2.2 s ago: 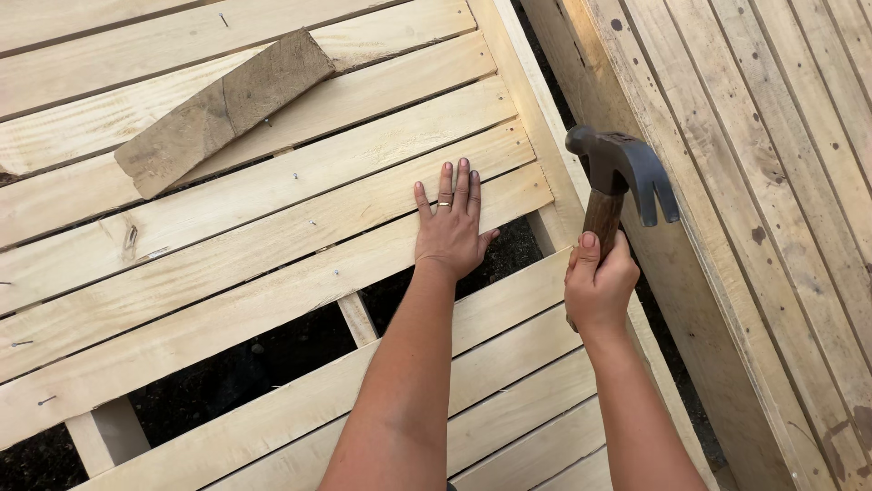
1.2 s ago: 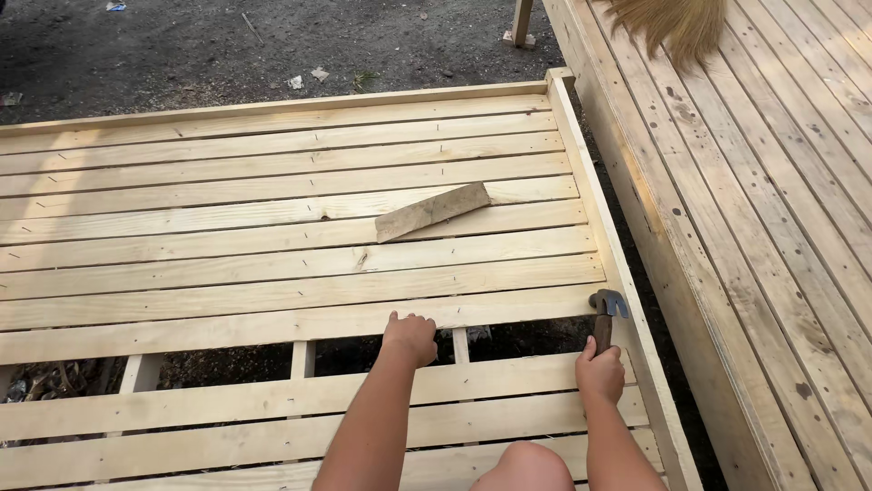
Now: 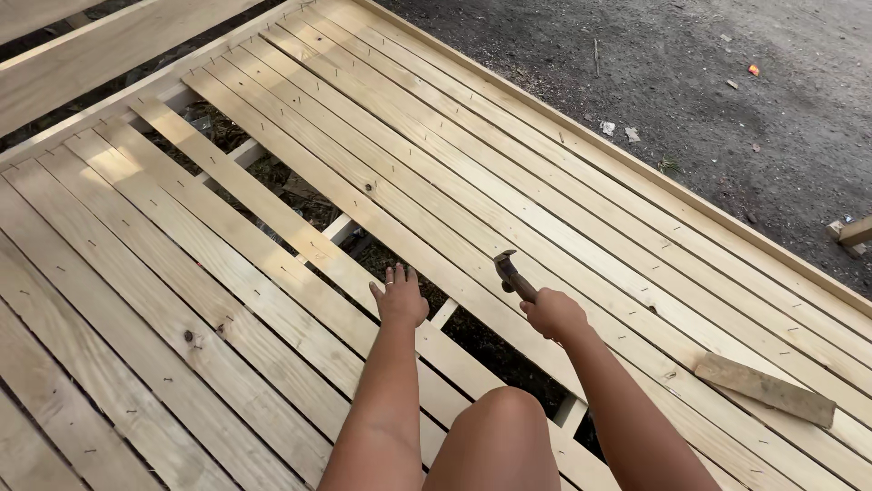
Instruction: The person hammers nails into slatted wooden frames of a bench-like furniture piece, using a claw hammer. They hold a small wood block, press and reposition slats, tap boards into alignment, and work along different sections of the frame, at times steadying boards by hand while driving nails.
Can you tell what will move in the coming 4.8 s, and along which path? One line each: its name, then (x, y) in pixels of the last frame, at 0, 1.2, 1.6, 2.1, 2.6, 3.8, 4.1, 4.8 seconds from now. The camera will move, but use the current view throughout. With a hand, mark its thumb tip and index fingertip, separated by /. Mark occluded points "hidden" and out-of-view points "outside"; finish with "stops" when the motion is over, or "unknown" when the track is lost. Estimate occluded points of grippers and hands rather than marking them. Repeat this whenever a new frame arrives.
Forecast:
claw hammer with wooden handle: (527, 291) (515, 294) (507, 289) (486, 288) (410, 276) (293, 302) (283, 309) (238, 277)
small wood block: (764, 389) (764, 389) (769, 393) (713, 329) (441, 253) (298, 124) stops
left hand: (418, 299)/(409, 263) (505, 269)/(510, 286) (515, 282)/(510, 289) (491, 280)/(488, 285) (408, 256)/(409, 264) (244, 421)/(196, 428) (241, 420)/(189, 426) (272, 437)/(233, 437)
right hand: (521, 304)/(537, 315) (528, 302)/(522, 302) (700, 351)/(726, 356) (690, 312)/(697, 310) (456, 254)/(441, 257) (302, 302)/(327, 299) (298, 309)/(321, 302) (269, 284)/(287, 272)

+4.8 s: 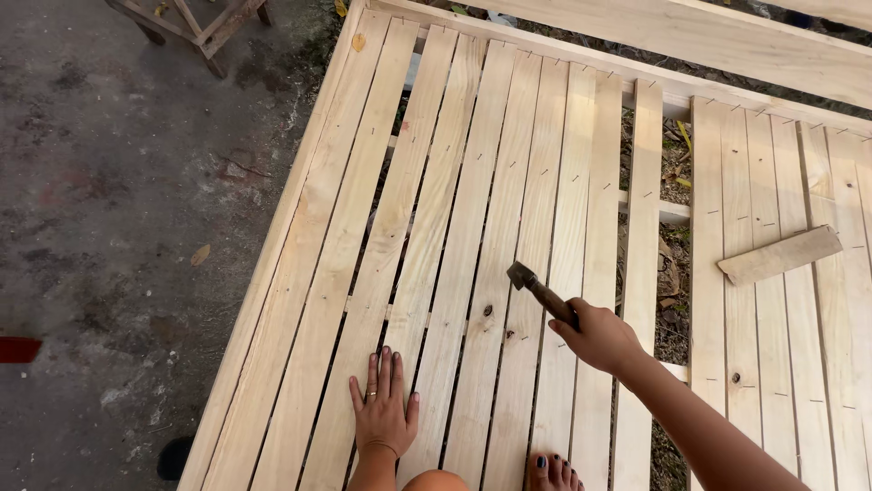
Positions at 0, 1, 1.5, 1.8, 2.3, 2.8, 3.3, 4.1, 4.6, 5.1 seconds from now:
claw hammer with wooden handle: (559, 308) (576, 241) (576, 241) (576, 241) (576, 241) (576, 241) (583, 270) (482, 52) (459, 59) (463, 66)
pale wooden slat: (330, 286) (330, 286) (330, 286) (330, 286) (330, 286) (330, 286) (330, 286) (330, 286) (387, 94) (386, 104)
left hand: (411, 397)/(394, 359) (420, 246)/(399, 216) (420, 259)/(404, 229) (422, 262)/(407, 233) (423, 268)/(407, 234) (459, 161)/(465, 131) (418, 139)/(411, 131) (323, 89)/(322, 76) (400, 121)/(393, 96) (414, 132)/(395, 90)
right hand: (555, 325)/(572, 329) (461, 226)/(466, 199) (444, 222)/(444, 215) (445, 225)/(445, 216) (457, 244)/(463, 220) (458, 246)/(464, 220) (593, 303)/(599, 293) (483, 92)/(503, 101) (453, 91)/(461, 105) (459, 101)/(466, 114)

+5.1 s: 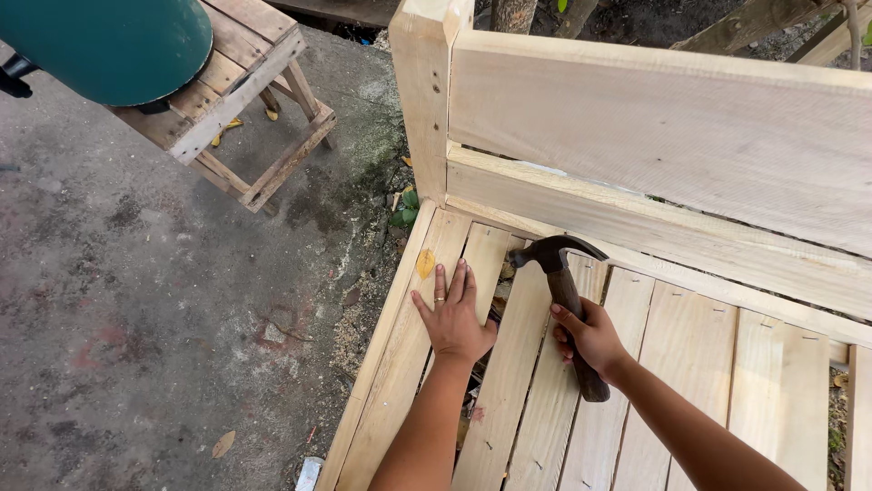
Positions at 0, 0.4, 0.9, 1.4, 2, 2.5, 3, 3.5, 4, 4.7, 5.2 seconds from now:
claw hammer with wooden handle: (568, 307) (567, 306) (566, 306) (561, 308) (536, 264) (534, 263) (535, 255) (537, 256) (598, 292) (652, 312) (691, 400)
left hand: (486, 325)/(467, 268) (488, 322)/(484, 278) (493, 314)/(493, 277) (491, 309)/(491, 279) (492, 310)/(492, 282) (493, 309)/(492, 281) (491, 309)/(492, 280) (484, 308)/(485, 280) (510, 314)/(472, 268) (524, 321)/(489, 262) (628, 320)/(625, 273)
right hand: (552, 305)/(560, 319) (557, 306)/(566, 323) (559, 307)/(568, 322) (551, 310)/(560, 323) (532, 277)/(547, 277) (536, 277)/(554, 280) (536, 272)/(553, 279) (527, 266)/(544, 269) (566, 292)/(573, 307) (616, 313)/(624, 328) (646, 401)/(671, 390)

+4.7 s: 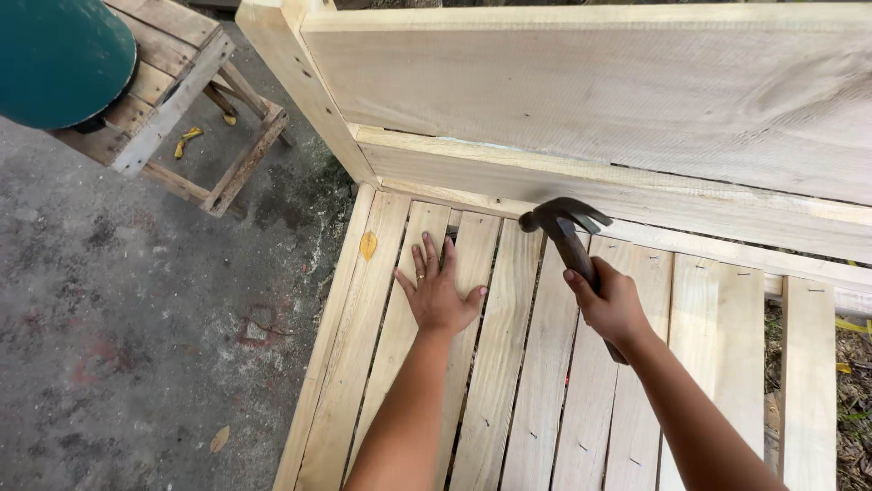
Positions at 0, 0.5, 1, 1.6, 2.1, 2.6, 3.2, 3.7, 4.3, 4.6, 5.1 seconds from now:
claw hammer with wooden handle: (579, 266) (628, 346) (621, 342) (621, 342) (621, 342) (621, 342) (621, 342) (645, 332) (677, 327) (662, 328) (630, 300)
small wood block: hidden outside outside outside (741, 255) (554, 321) (510, 301) (513, 279) (518, 275) (517, 273) (509, 271)
pale wooden slat: (458, 357) (458, 357) (458, 357) (458, 357) (458, 357) (458, 357) (458, 357) (458, 357) (458, 357) (458, 357) (453, 314)
left hand: (484, 292)/(445, 239) (579, 278)/(572, 233) (758, 469)/(793, 438) (768, 386)/(748, 337) (666, 291)/(659, 251) (556, 300)/(548, 263) (527, 295)/(518, 264) (518, 284)/(508, 256) stops
right hand: (566, 273)/(577, 286) (606, 354)/(629, 341) outside (843, 397)/(817, 412) (594, 321)/(603, 288) (552, 341)/(566, 274) (527, 332)/(539, 265) (630, 339)/(657, 339) (667, 326)/(653, 320) (655, 322)/(648, 331) (616, 306)/(642, 297)

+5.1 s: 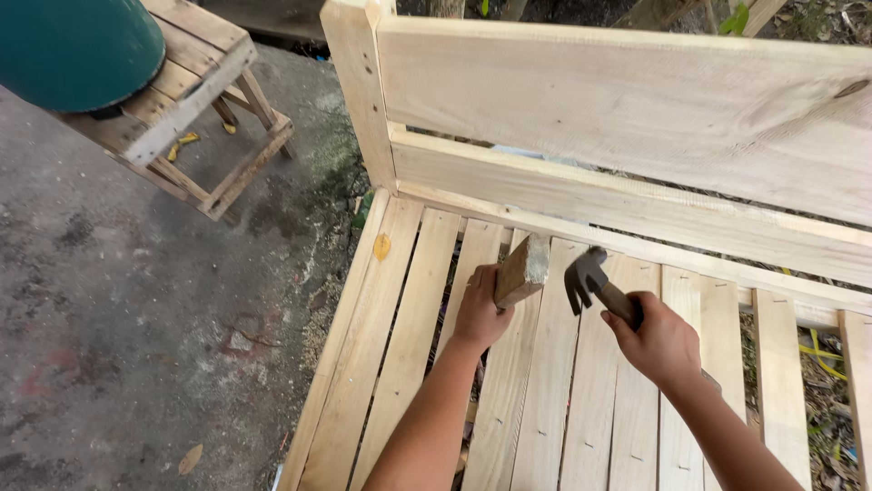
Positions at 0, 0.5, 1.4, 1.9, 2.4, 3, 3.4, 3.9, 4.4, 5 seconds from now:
claw hammer with wooden handle: (624, 308) (633, 330) stops
small wood block: (520, 273) (526, 271) (544, 274) (541, 278) (542, 279) (578, 253) (658, 273) (691, 336) stops
pale wooden slat: (456, 321) (463, 283) (466, 284) (465, 289) (461, 321) (456, 326) (453, 335) (460, 336) (472, 340) (471, 344)
left hand: (509, 299)/(501, 269) (511, 307)/(502, 262) (496, 309)/(457, 264) (487, 323)/(431, 264) (488, 324)/(427, 263) (479, 325)/(467, 271) (476, 327)/(467, 270) (484, 327)/(438, 260) (496, 330)/(445, 266) (505, 327)/(456, 264)
right hand: (607, 317)/(630, 309) (554, 303)/(582, 251) (541, 285)/(552, 241) (522, 302)/(530, 255) (525, 295)/(538, 258) (578, 272)/(593, 233) (639, 296)/(651, 259) (570, 291)/(585, 256) (484, 300)/(501, 288) (488, 307)/(500, 298)

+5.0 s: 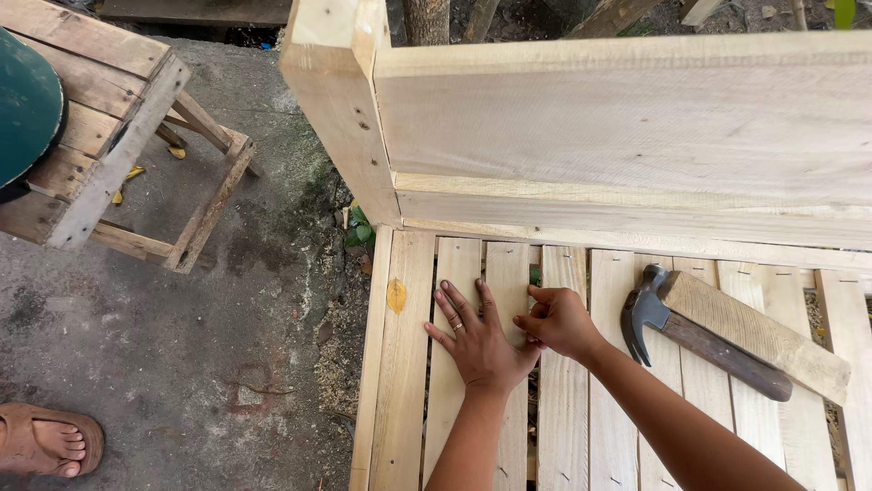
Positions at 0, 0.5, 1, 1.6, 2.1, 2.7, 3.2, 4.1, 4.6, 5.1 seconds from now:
claw hammer with wooden handle: (695, 338) (695, 338) (682, 335) (684, 327) (656, 320) (663, 324) (663, 324) (647, 328) (569, 292) (556, 285)
left hand: (540, 342)/(474, 280) (524, 334)/(490, 281) (512, 324)/(486, 277) (520, 322)/(478, 275) (524, 325)/(475, 279) (531, 326)/(468, 279) (530, 327)/(479, 272) (520, 329)/(475, 274) unknown
right hand: (516, 319)/(525, 304) (503, 314)/(512, 314) (660, 347)/(676, 317) (670, 332)/(699, 320) (640, 317)/(653, 288) (520, 291)/(538, 299) (514, 293)/(533, 302) (638, 336)/(659, 322) (565, 309)/(574, 297) (560, 295)/(568, 292)

